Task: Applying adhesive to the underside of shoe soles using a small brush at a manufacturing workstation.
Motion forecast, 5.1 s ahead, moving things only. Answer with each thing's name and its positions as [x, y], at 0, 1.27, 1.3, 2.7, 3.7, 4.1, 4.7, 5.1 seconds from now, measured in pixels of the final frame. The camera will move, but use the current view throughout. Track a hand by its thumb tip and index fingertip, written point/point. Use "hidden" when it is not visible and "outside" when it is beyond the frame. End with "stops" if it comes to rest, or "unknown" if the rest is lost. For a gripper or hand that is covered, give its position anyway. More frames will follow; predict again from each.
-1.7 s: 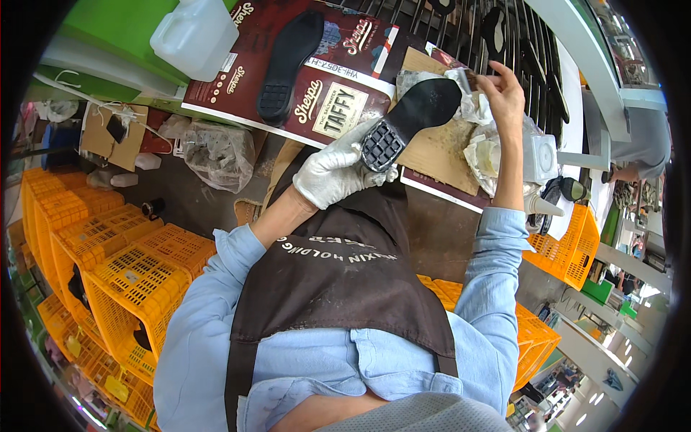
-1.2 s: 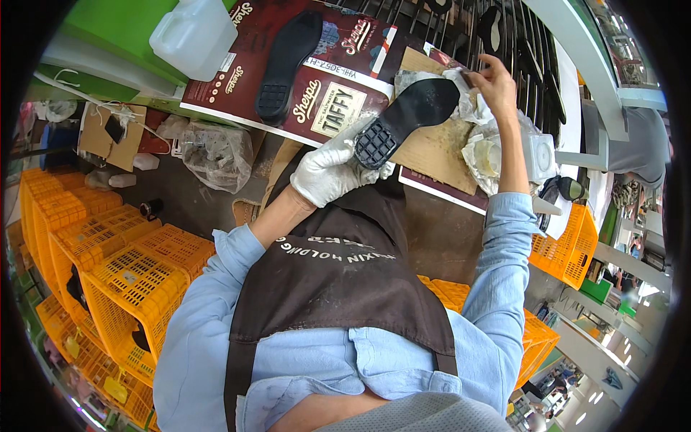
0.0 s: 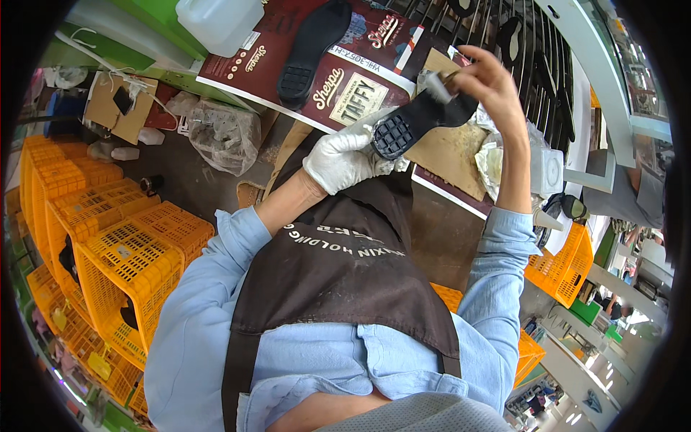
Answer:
small adhesive brush: [445, 83] [417, 105] [416, 101] [489, 164] [438, 118] stops
left hand: [366, 132]/[398, 112] [372, 137]/[400, 116] [373, 137]/[401, 116] outside unknown
right hand: [454, 79]/[455, 53] [438, 93]/[437, 62] [435, 89]/[437, 59] [495, 173]/[494, 160] [446, 128]/[441, 126] [446, 128]/[440, 124] stops

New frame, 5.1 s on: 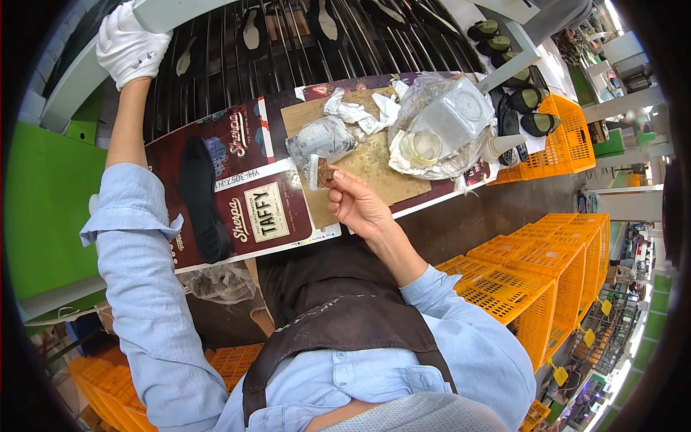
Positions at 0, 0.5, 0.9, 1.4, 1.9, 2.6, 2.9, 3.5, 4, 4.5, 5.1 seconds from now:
small adhesive brush: [324, 173] [324, 175] [324, 180] [324, 182] [323, 182] [340, 175] [386, 162] [428, 136] stops
left hand: [166, 9]/outside [165, 9]/outside [164, 9]/outside [161, 11]/outside [156, 18]/[127, 1] [168, 56]/[148, 37] [218, 204]/[193, 187] [229, 231]/[204, 220] stops
right hand: [339, 172]/[330, 170] [337, 175]/[328, 169] [337, 176]/[326, 168] [337, 176]/[324, 170] [335, 177]/[324, 170] [352, 175]/[338, 166] [399, 162]/[392, 149] [428, 139]/[433, 129] [428, 141]/[432, 133] [423, 142]/[427, 134] [431, 143]/[434, 133]

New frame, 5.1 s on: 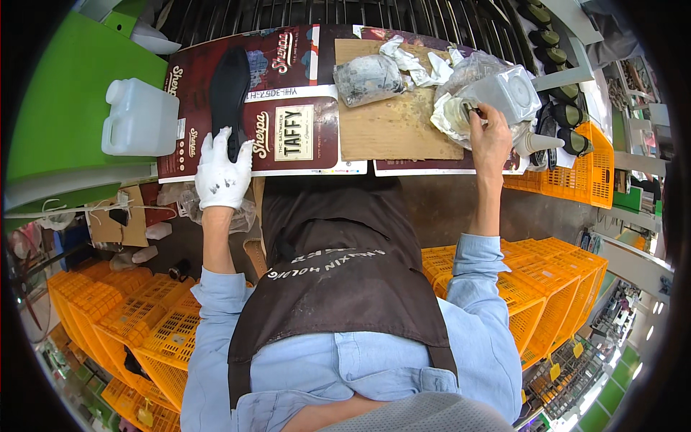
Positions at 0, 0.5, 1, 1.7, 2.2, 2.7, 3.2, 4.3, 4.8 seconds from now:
small adhesive brush: [472, 110] [474, 114] [479, 106] [386, 76] [407, 83] [428, 55] [402, 53] [347, 101] [338, 116]
black shoe sole: [228, 102] [223, 105] [269, 83] [371, 114] [371, 113] [362, 118] [348, 121] [342, 130] [336, 135]
left hand: [247, 144]/[226, 127] [219, 137]/[199, 130] [268, 143]/[268, 121] [374, 171]/[380, 147] [373, 174]/[379, 147] [359, 178]/[367, 148] [339, 179]/[351, 145] stops
right hand: [475, 114]/[480, 106] [478, 120]/[486, 112] [486, 115]/[488, 107] [396, 85]/[395, 71] [418, 79]/[419, 72] [423, 56]/[425, 50] [412, 45]/[412, 37] [354, 79]/[347, 73] [340, 96]/[331, 88]

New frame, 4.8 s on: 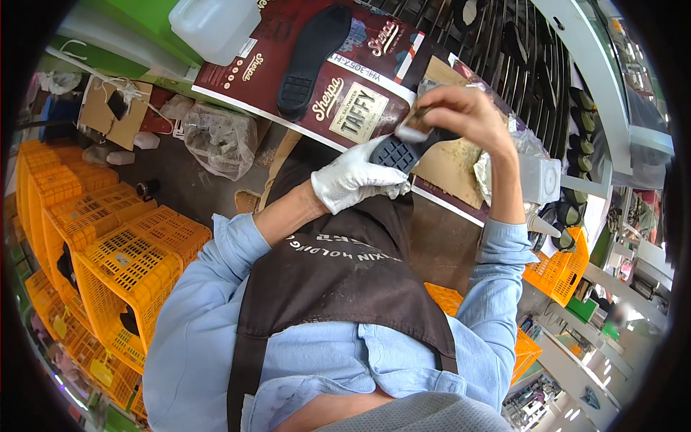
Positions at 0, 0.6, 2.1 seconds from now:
small adhesive brush: [416, 123] [399, 122] [422, 172]
black shoe sole: [416, 140] [414, 137] [433, 136]
left hand: [400, 176]/[411, 151] [399, 180]/[407, 150] [375, 116]/[417, 139]
right hand: [428, 109]/[422, 97] [422, 112]/[421, 98] [425, 187]/[429, 176]

